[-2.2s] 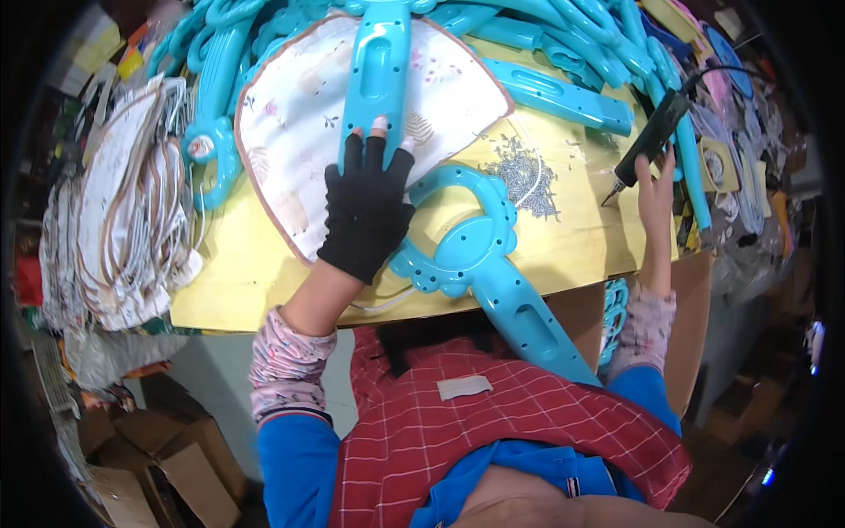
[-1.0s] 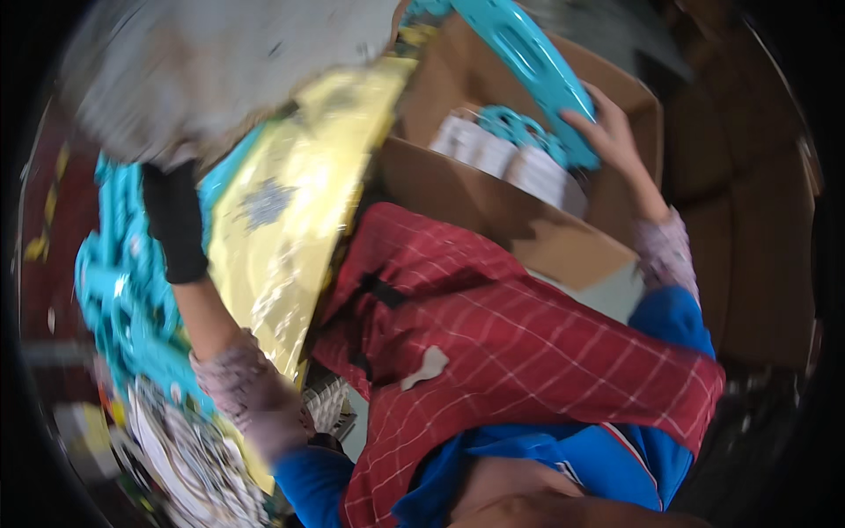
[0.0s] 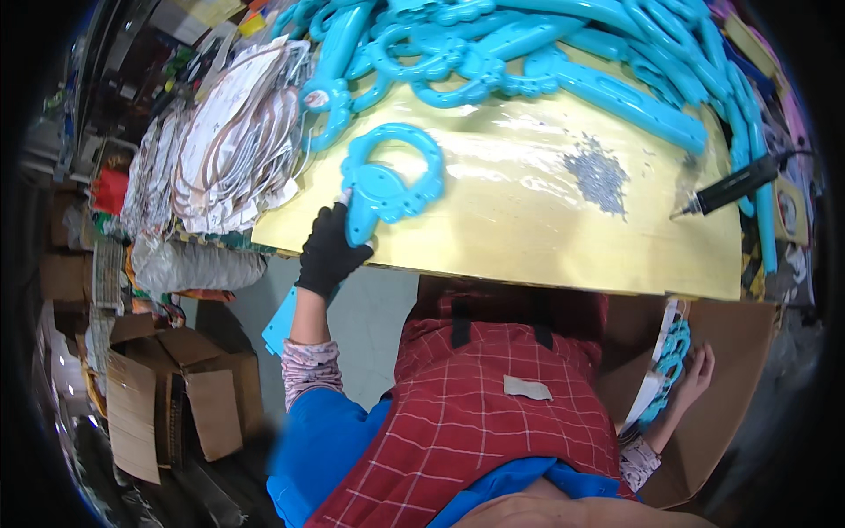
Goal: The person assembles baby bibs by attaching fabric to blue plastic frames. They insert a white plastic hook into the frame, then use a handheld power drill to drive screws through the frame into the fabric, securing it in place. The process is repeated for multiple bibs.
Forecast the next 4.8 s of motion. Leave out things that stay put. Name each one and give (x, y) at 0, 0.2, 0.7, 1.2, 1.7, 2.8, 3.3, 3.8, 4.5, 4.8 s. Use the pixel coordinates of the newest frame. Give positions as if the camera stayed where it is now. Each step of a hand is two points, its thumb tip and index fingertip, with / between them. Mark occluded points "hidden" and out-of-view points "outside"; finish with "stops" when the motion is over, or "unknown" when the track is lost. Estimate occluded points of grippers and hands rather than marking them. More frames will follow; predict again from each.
blue plastic frame with ring: (357, 222) (412, 176) (662, 132) (613, 233) (593, 234) (506, 240) (498, 276) (499, 282) (521, 257) (521, 257)
white printed fabric with wire hooks: (238, 119) (238, 119) (223, 124) (397, 119) (409, 110) (422, 98) (448, 115) (450, 106) (432, 91) (432, 91)
left hand: (367, 246)/(345, 190) (430, 224)/(373, 155) (251, 179)/(243, 167) (493, 250)/(501, 222) (501, 240)/(510, 220) (394, 221)/(401, 209) (503, 184)/(494, 172) (503, 187)/(488, 181) (537, 142)/(553, 137) (554, 143)/(561, 138)
right hand: (697, 354)/(699, 345) (555, 283)/(557, 236) (682, 138)/(644, 133) (616, 237)/(608, 224) (598, 233)/(589, 222) (535, 238)/(544, 218) (547, 221)/(567, 208) (536, 211)/(561, 207) (652, 172)/(657, 173) (654, 176)/(656, 175)

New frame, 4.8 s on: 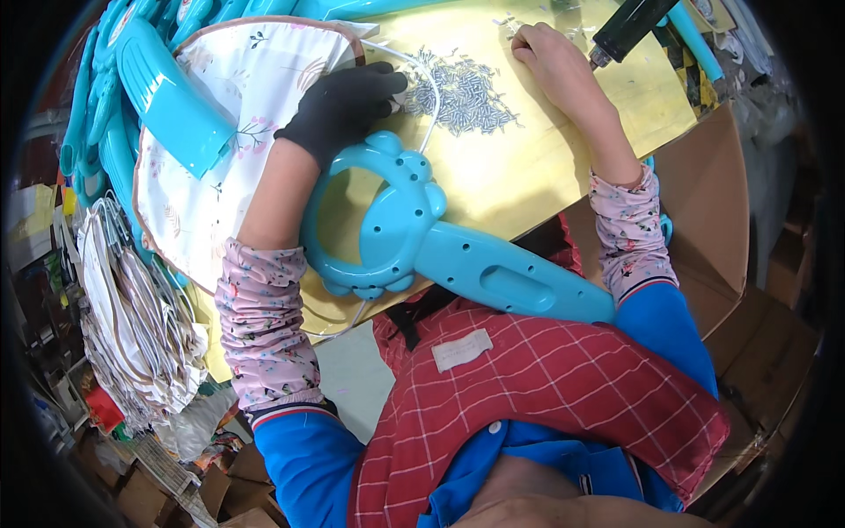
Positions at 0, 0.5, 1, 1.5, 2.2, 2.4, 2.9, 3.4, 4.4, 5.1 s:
black electric screwdriver: (631, 25) (631, 25) (631, 25) (603, 14) (621, 15) (621, 10) (655, 45) (531, 89) (296, 339) outside
blue plastic frame with ring: (433, 248) (433, 248) (433, 248) (433, 248) (433, 248) (433, 248) (441, 231) (444, 230) (424, 223) (427, 230)
left hand: (385, 98)/(388, 88) (394, 106)/(403, 91) (287, 262)/(286, 256) (380, 298)/(367, 299) (377, 299)/(368, 295) (377, 300)/(362, 290) (481, 252)/(499, 231) (481, 257)/(504, 239) (456, 218)/(443, 173) (368, 219)/(358, 182)
right hand: (519, 49)/(520, 45) (464, 105)/(463, 93) (434, 168)/(421, 159) (617, 9)/outside (640, 4)/outside outside (644, 43)/outside (593, 140)/(471, 18) (374, 356)/(280, 253) outside

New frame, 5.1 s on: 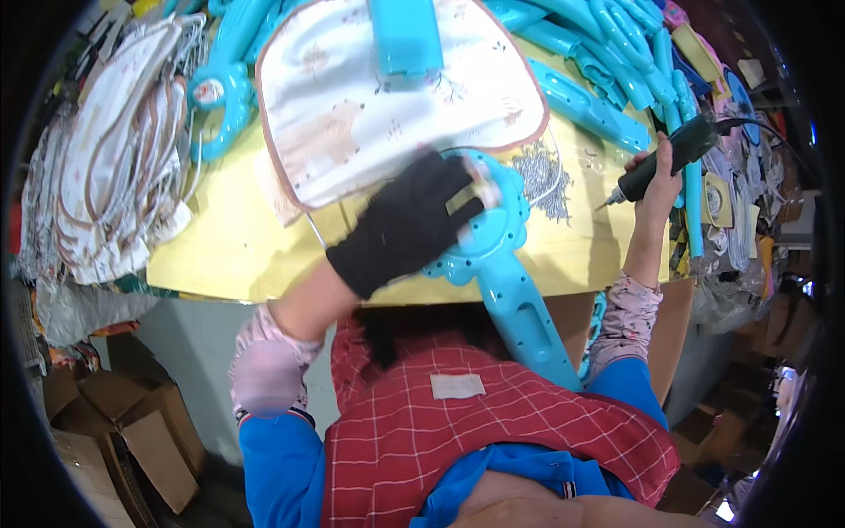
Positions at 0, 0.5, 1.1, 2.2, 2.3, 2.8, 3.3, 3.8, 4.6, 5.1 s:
blue plastic frame with ring: (496, 264) (475, 274) (484, 266) (564, 381) (569, 374) (583, 372) hidden hidden hidden hidden
white printed fabric with wire hooks: (389, 106) (389, 106) (394, 85) (550, 384) (553, 382) (557, 375) hidden hidden hidden hidden
blue plastic frame with ring and sticker: (227, 55) (227, 55) (227, 55) hidden hidden (206, 56) (209, 33) (232, 261) (534, 279) (538, 263)
blue plastic frame with ring and sticker: (403, 26) outside outside stops
white printed fabric with wire hooks: (119, 119) (119, 119) (119, 119) (119, 119) (119, 119) (119, 119) (119, 119) (119, 119) (82, 113) (110, 89)
left hand: (455, 229)/(482, 195) (364, 32)/(390, 33) (271, 133)/(275, 105) (396, 185)/(418, 172) (366, 182)/(390, 170) (232, 103)/(217, 74) (231, 121)/(202, 83) (258, 383)/(247, 366) (163, 137)/(152, 113) (91, 251)/(84, 239)
right hand: (664, 143)/(654, 138) (557, 375)/(551, 350) (546, 395)/(535, 360) (557, 403)/(554, 404) (546, 406)/(544, 408) (568, 390)/(565, 391) (638, 264)/(641, 252) (322, 194)/(249, 163) (551, 280)/(529, 258) (543, 262)/(536, 249)

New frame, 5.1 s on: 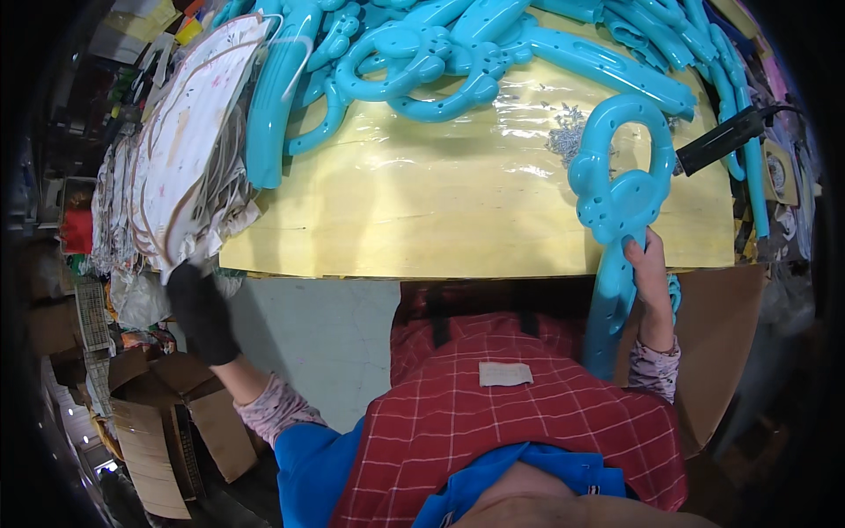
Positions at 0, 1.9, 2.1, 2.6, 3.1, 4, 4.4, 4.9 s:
blue plastic frame with ring and sticker: (618, 244) (614, 218) (565, 238) (536, 273) (536, 294) (519, 304) (539, 267) (540, 274)
white printed fabric with wire hooks: (195, 132) (386, 107) (399, 69) (445, 91) (477, 91) (467, 103) (467, 113) (467, 113)
left hand: (201, 269)/(193, 261) (521, 248)/(533, 222) (412, 228)/(403, 195) (546, 185)/(534, 167) (530, 203)/(501, 194) (513, 197)/(488, 198) (551, 150)/(537, 144) (536, 142)/(555, 133)
right hand: (623, 242)/(616, 231) (609, 217)/(604, 210) (558, 243)/(563, 222) (582, 229)/(600, 215) (554, 243)/(592, 235) (545, 236)/(571, 237) (599, 192)/(598, 173) (620, 200)/(625, 196)

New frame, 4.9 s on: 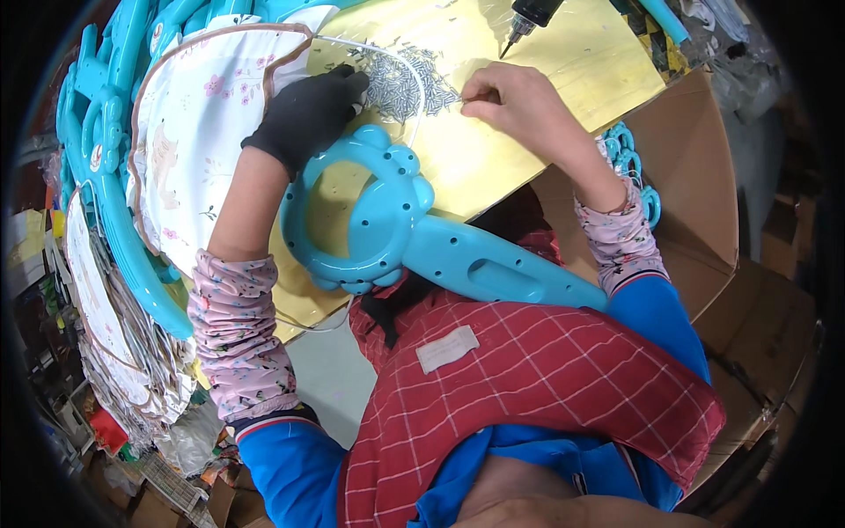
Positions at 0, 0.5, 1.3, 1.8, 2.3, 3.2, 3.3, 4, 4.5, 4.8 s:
black electric screwdriver: (533, 13) (533, 13) outside outside (575, 58) (293, 298) (287, 300) (280, 247) outside outside
blue plastic frame with ring and sticker: (422, 244) (422, 244) (422, 244) (431, 216) (444, 222) (418, 210) (418, 208) (431, 216) stops
white printed fabric with wire hooks: (205, 132) (205, 132) (205, 132) (205, 132) (205, 132) (205, 132) (205, 132) (205, 132) (221, 129) (204, 86)
left hand: (345, 108)/(358, 85) (290, 264)/(286, 263) (361, 298)/(352, 292) (476, 243)/(493, 216) (490, 257)/(510, 227) (473, 203)/(467, 171) (470, 179)/(451, 143) (476, 202)/(463, 165) (275, 253)/(227, 261) (226, 255)/(217, 236)
right hand: (471, 102)/(475, 92) (422, 147)/(419, 139) (548, 17)/outside outside (625, 105)/outside (371, 297)/(292, 176) (357, 303)/(285, 191) (334, 286)/(299, 230) outside outside

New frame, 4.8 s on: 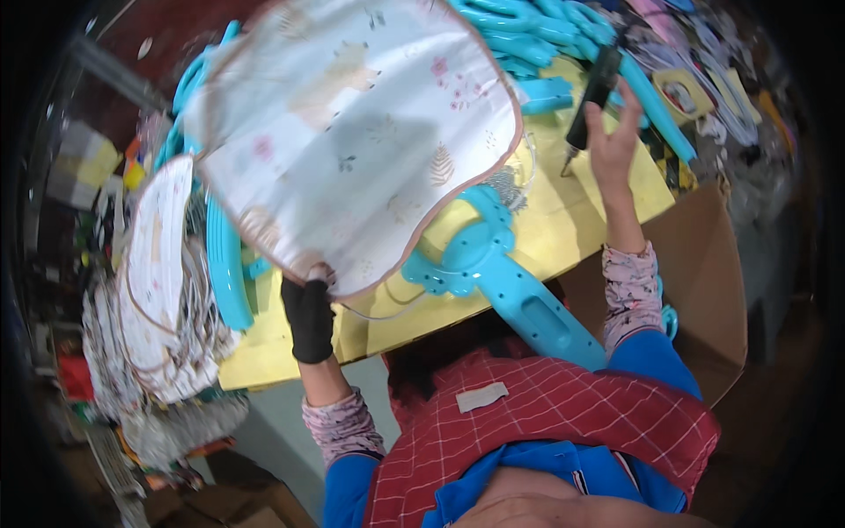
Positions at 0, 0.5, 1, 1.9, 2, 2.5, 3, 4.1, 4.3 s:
black electric screwdriver: (594, 99) (516, 104) stops
blue plastic frame with ring and sticker: (496, 275) (476, 252) (592, 264) (618, 281) (618, 281) hidden hidden hidden hidden
blue plastic frame with ring and sticker: (219, 231) (219, 231) (219, 231) (213, 178) (223, 174) (461, 141) (475, 227) (396, 255) (396, 247)
white printed fabric with wire hooks: (354, 139) (347, 90) (677, 319) (604, 298) (604, 298) hidden hidden hidden hidden
white printed fabric with wire hooks: (156, 244) (156, 244) (156, 244) (156, 244) (156, 244) (145, 265) (249, 249) (316, 186) (313, 193)
left hand: (317, 271)/(313, 255) (304, 251)/(303, 244) (566, 213)/(587, 196) (259, 277)/(220, 253) (291, 280)/(247, 253) (218, 308)/(200, 290) (369, 294)/(369, 266) (336, 269)/(332, 249) (390, 227)/(380, 213)
right hand: (583, 103)/(611, 78) (516, 148)/(514, 132) (580, 343)/(574, 340) (652, 254)/(654, 250) (637, 220)/(635, 211) (490, 142)/(467, 129) (490, 216)/(486, 217) (438, 244)/(438, 224) (444, 239)/(448, 221)

